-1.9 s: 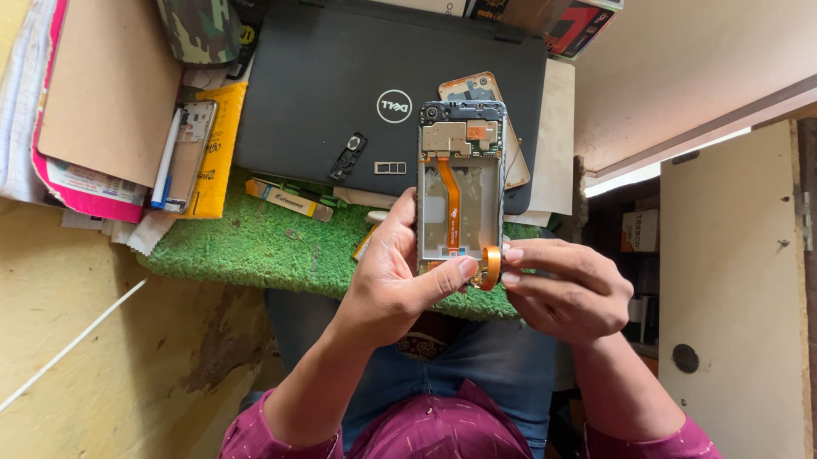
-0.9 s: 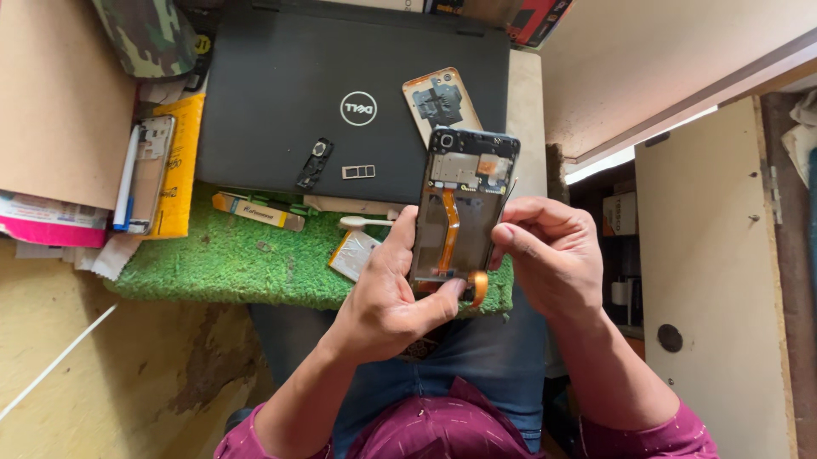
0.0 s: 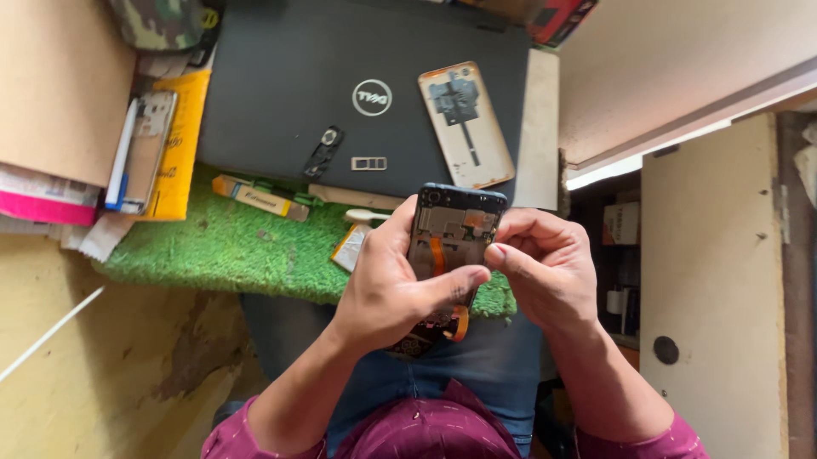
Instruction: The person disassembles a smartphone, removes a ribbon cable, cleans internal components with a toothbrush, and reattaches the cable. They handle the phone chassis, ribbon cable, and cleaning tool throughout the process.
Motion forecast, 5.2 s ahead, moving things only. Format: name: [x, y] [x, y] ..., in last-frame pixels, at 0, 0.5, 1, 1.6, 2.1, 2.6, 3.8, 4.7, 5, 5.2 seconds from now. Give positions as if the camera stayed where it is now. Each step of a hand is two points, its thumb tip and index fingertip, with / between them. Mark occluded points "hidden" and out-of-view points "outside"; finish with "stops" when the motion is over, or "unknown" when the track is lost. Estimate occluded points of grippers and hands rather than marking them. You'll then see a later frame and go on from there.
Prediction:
opened smartphone chassis with orange ribbon cables: [448, 258] [449, 262] [459, 267] [458, 268] [460, 268] [459, 265] [462, 276] stops
left hand: [481, 274]/[473, 220] [477, 272]/[465, 239] [481, 273]/[461, 243] [476, 277]/[460, 241] [475, 280]/[460, 241] [485, 268]/[462, 244] [491, 275]/[455, 275] [489, 280]/[447, 277] [488, 280]/[446, 272] [489, 278]/[444, 270]
right hand: [495, 250]/[496, 235] [500, 255]/[493, 239] [508, 256]/[501, 243] [504, 257]/[501, 250] [504, 257]/[504, 251] [504, 254]/[503, 248] [506, 268]/[512, 253] stops

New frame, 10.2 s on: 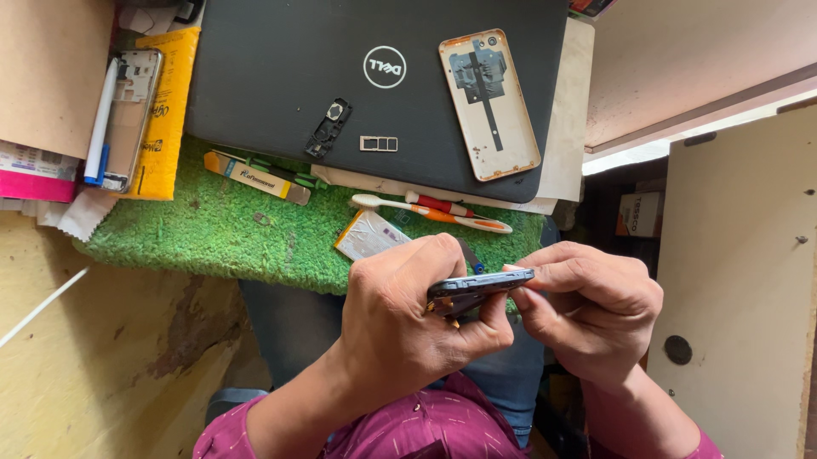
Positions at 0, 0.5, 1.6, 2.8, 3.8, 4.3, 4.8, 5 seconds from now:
opened smartphone chassis with orange ribbon cables: [472, 293] [473, 295] [473, 289] [486, 277] [485, 271] [481, 278] [513, 294] [505, 303]
left hand: [501, 298]/[450, 288] [501, 299]/[449, 289] [501, 289]/[447, 289] [479, 252]/[472, 214] [486, 267]/[474, 243] [481, 247]/[478, 225] [497, 316]/[513, 179] [489, 298]/[509, 191]
right hand: [518, 290]/[523, 275] [517, 291]/[522, 279] [516, 284]/[521, 272] [511, 252]/[504, 228] [498, 279]/[512, 251] [500, 258]/[514, 235] [533, 258]/[538, 243] [529, 258]/[530, 246]

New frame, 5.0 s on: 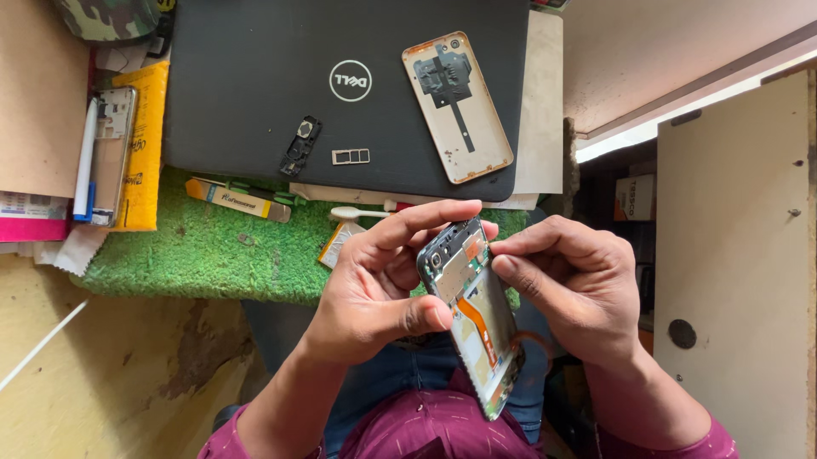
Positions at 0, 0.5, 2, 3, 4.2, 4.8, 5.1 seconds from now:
opened smartphone chassis with orange ribbon cables: [475, 315] [469, 336] [459, 341] [455, 341] [449, 345] stops
left hand: [445, 317]/[468, 204] [429, 292]/[464, 211] [413, 270]/[463, 226] [400, 264]/[458, 223] [400, 262]/[461, 229] stops
right hand: [503, 265]/[502, 253] [496, 265]/[496, 253] [488, 278]/[489, 271] [483, 278]/[482, 266] [478, 282]/[483, 273] stops

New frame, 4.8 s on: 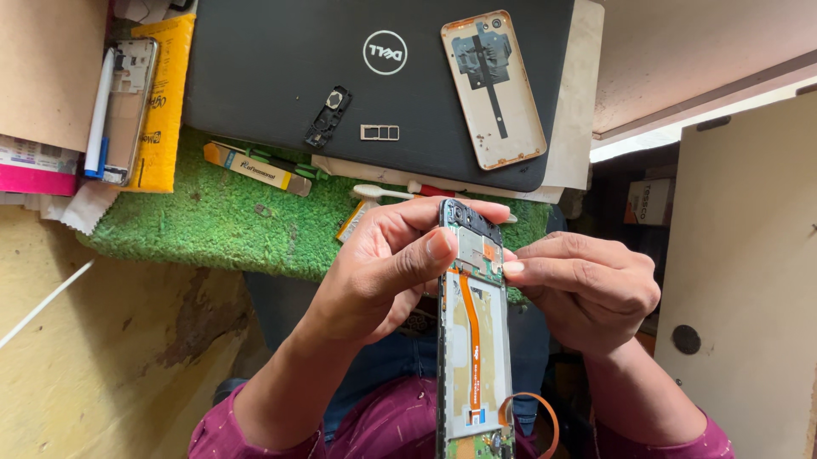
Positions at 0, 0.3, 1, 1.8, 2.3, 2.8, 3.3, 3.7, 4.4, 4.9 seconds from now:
opened smartphone chassis with orange ribbon cables: [475, 331] [475, 330] [453, 290] [468, 305] [497, 201] [494, 206] [498, 208] [510, 212] [515, 218] [516, 221]
left hand: [443, 239]/[497, 216] [441, 237]/[496, 215] [406, 264]/[479, 182] [431, 277]/[488, 207] [490, 271]/[499, 175] [498, 272]/[498, 185] [504, 272]/[502, 183] [503, 280]/[499, 206] [504, 278]/[508, 210] [512, 285]/[513, 213]
right hand: [507, 263]/[514, 259] [505, 265]/[512, 258] [505, 289]/[493, 260] [517, 258]/[490, 242] [548, 180]/[533, 183] [542, 188]/[530, 192] [547, 194]/[537, 193] [558, 209]/[553, 212] [569, 218]/[563, 219] [569, 222]/[562, 225]

